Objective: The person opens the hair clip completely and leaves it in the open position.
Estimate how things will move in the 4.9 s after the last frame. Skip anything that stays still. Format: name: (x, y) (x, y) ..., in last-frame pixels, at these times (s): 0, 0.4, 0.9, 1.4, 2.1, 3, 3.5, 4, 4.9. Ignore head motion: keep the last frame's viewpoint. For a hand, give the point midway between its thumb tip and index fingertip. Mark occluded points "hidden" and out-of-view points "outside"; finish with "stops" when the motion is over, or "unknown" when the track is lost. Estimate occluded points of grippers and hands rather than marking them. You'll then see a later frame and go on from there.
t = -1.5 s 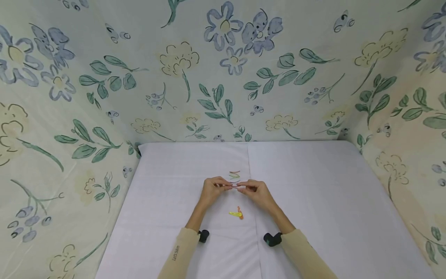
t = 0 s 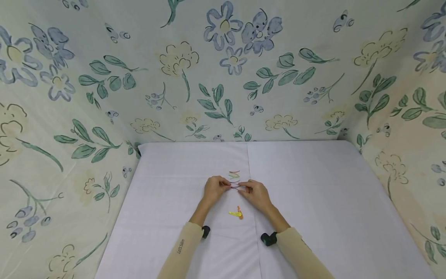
yellow hair clip: (236, 214) (236, 214) (236, 214) (236, 214) (237, 215) (237, 213) (237, 207) (236, 201) (236, 194)
left hand: (234, 187) (232, 187) (241, 209) (241, 212) (237, 215) (236, 214) (235, 208) (237, 203) (237, 195)
right hand: (242, 189) (243, 189) (248, 194) (246, 204) (244, 215) (245, 216) (244, 208) (242, 202) (243, 196)

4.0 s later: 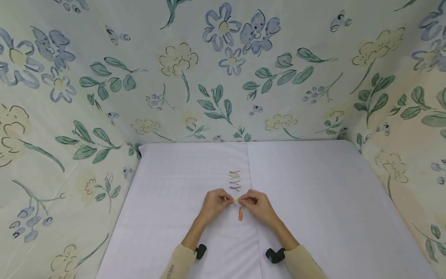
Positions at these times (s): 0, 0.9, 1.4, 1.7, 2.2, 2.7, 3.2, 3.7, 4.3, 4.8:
yellow hair clip: (236, 201) (236, 193) stops
left hand: (237, 202) (237, 195) (236, 194) (236, 193) (235, 194) (235, 193) (232, 192) (230, 198) (241, 212) (243, 215)
right hand: (242, 202) (243, 196) (243, 195) (243, 194) (243, 194) (243, 194) (244, 193) (249, 198) (245, 211) (245, 213)

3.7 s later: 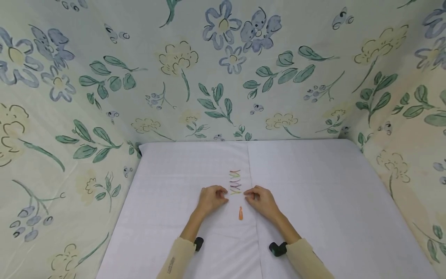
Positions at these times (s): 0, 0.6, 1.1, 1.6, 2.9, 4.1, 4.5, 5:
orange hair clip: (240, 214) (240, 214) (241, 214) (240, 209) (237, 202) (237, 200) stops
left hand: (231, 197) (242, 212) (244, 215) (241, 213) (238, 203) (238, 201) (236, 198) (235, 198)
right hand: (249, 198) (246, 211) (245, 212) (247, 210) (245, 203) (245, 200) stops

